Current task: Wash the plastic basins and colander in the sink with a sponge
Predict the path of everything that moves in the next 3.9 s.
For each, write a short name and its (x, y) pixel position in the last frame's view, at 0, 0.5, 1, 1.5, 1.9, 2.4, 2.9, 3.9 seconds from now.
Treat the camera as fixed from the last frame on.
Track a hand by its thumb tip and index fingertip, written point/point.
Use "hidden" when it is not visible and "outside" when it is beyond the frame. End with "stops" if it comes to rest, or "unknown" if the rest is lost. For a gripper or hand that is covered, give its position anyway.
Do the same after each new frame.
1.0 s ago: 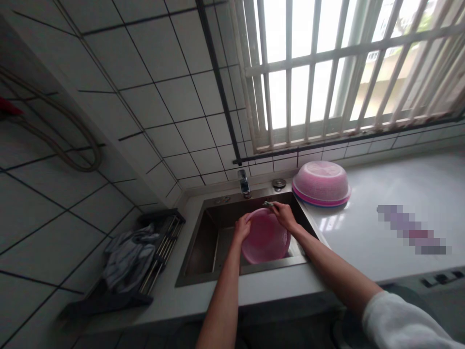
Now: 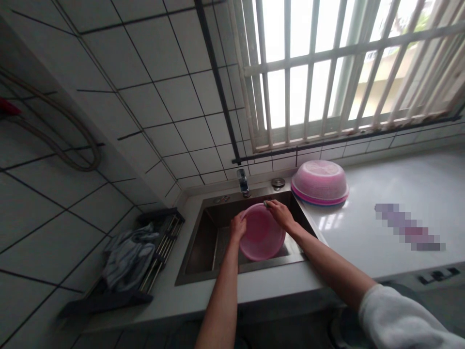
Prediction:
green scouring sponge cloth: (267, 204) (262, 204) (255, 211) (274, 202) (255, 211) (270, 205) (266, 204) (276, 203)
right hand: (270, 208)/(264, 201) (266, 209)/(261, 203) (260, 216)/(253, 212) (274, 204)/(271, 198) (260, 216)/(251, 212) (271, 208)/(266, 203) (268, 208)/(263, 202) (275, 206)/(272, 200)

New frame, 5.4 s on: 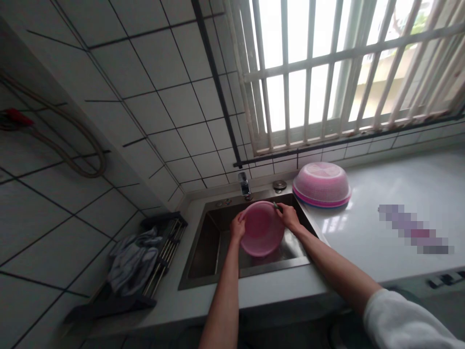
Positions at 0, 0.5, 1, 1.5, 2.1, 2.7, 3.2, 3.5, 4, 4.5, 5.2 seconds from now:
pink plastic basin: (262, 230) (264, 239) (264, 229) (265, 239) (264, 228) (264, 235) (265, 223) (265, 226) (267, 229) (268, 230) (275, 222)
green scouring sponge cloth: (278, 207) (259, 212) (277, 206) (258, 215) (277, 204) (264, 208) (274, 206) (271, 207) (273, 218) (272, 211) (262, 224)
left hand: (245, 218)/(247, 211) (248, 225)/(255, 215) (247, 218)/(248, 212) (252, 225)/(257, 214) (246, 218)/(249, 212) (250, 222)/(253, 214) (247, 214)/(247, 213) (249, 214)/(249, 212) (251, 215)/(251, 212) (253, 216)/(253, 212) (255, 214)/(258, 213)
right hand: (275, 210)/(272, 205) (265, 216)/(257, 211) (275, 208)/(272, 202) (263, 218)/(255, 214) (275, 206)/(272, 201) (268, 212)/(262, 207) (278, 198)/(273, 200) (274, 200)/(269, 206) (272, 208)/(270, 212) (267, 214)/(271, 213) (265, 213)/(262, 210)

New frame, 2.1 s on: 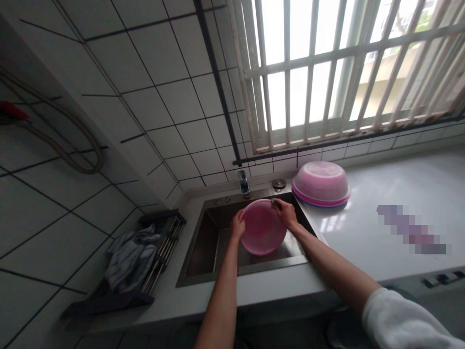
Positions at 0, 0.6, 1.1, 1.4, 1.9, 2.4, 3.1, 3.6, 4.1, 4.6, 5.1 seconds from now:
pink plastic basin: (263, 227) (263, 234) (264, 222) (264, 225) (265, 228) (266, 229) (274, 221) (275, 224) stops
green scouring sponge cloth: (276, 204) (263, 207) (273, 205) (270, 206) (273, 217) (271, 210) (261, 223) (263, 235) (255, 226) (257, 221) (253, 231)
left hand: (245, 216)/(248, 210) (249, 220)/(252, 213) (246, 213)/(246, 212) (248, 213)/(248, 211) (250, 214)/(250, 211) (252, 214)/(252, 211) (254, 213)/(257, 212) (254, 211)/(255, 210) (253, 211)/(256, 212) stops
right hand: (274, 205)/(271, 200) (267, 211)/(261, 206) (277, 198)/(273, 199) (274, 199)/(268, 205) (271, 207)/(270, 211) (266, 213)/(270, 212) (265, 212)/(262, 209) (249, 222)/(253, 228) (252, 228)/(249, 218) (254, 213)/(255, 218) (252, 219)/(253, 221)

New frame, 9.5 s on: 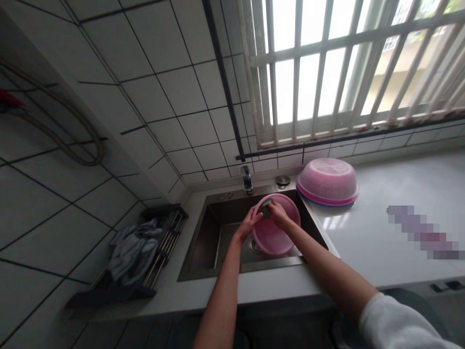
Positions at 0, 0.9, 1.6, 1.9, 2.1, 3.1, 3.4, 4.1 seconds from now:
pink plastic basin: (276, 225) (277, 222) (270, 216) (277, 224) (277, 224) (277, 224) (275, 224) (266, 213)
green scouring sponge cloth: (266, 210) (260, 216) (259, 228) (268, 208) (262, 215) (268, 208) (257, 224) (270, 219)
left hand: (262, 214)/(262, 206) (259, 212)/(261, 204) (257, 210)/(253, 201) (260, 212)/(263, 204) (258, 211)/(261, 205) (261, 213)/(262, 204) (256, 210)/(260, 204) (251, 205)/(252, 199)
right hand: (265, 204)/(264, 207) (259, 211)/(259, 212) (254, 223)/(254, 223) (269, 199)/(267, 202) (260, 210)/(259, 211) (267, 201)/(264, 203) (255, 217)/(256, 219) (267, 224)/(268, 220)

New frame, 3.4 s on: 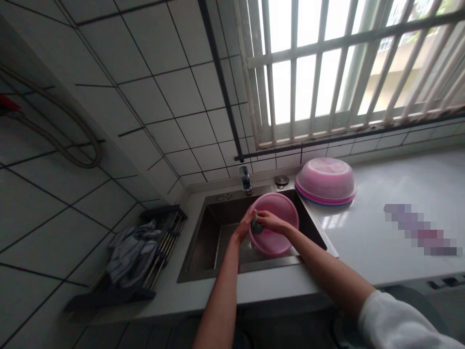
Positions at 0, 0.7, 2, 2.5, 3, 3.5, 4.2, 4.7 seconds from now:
pink plastic basin: (274, 224) (265, 213) (267, 223) (264, 233) (261, 231) (262, 236) (260, 229) (262, 228)
green scouring sponge cloth: (256, 225) (269, 219) (261, 240) (259, 202) (268, 202) (251, 211) (259, 207) (266, 203)
left hand: (256, 210)/(259, 205) (250, 206)/(251, 200) (253, 209)/(253, 203) (257, 214)/(255, 207) (253, 221)/(254, 206) (256, 220)/(256, 210) (247, 217)/(248, 206) (249, 218)/(247, 204)
right hand: (254, 218)/(255, 219) (266, 225)/(268, 220) (265, 242)/(264, 239) (259, 209)/(258, 207) (270, 206)/(268, 203) (262, 213)/(253, 210) (267, 209)/(260, 204) (271, 210)/(265, 207)

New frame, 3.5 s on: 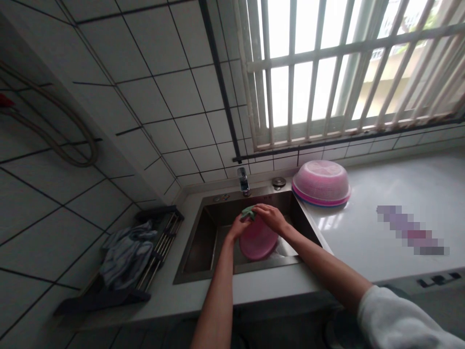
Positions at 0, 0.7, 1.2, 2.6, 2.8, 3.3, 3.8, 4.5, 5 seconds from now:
pink plastic basin: (259, 237) (257, 230) (259, 229) (260, 225) (262, 230) (257, 226) (259, 234) (260, 236) (260, 223)
green scouring sponge cloth: (248, 212) (257, 208) (263, 204) (272, 205) (264, 208) (268, 203) (262, 214) (258, 214) (274, 204)
left hand: (253, 220)/(253, 211) (244, 218)/(246, 207) (246, 219)/(245, 205) (240, 212)/(240, 207) (245, 218)/(243, 207) (237, 212)/(238, 210) (250, 215)/(253, 209) (250, 214)/(252, 210) (241, 214)/(239, 206)
right hand: (259, 214)/(250, 211) (264, 210)/(258, 205) (268, 211)/(263, 208) (274, 205)/(270, 203) (269, 210)/(263, 209) (269, 206)/(267, 205) (265, 214)/(257, 210) (263, 213)/(254, 208) (276, 206)/(271, 202)

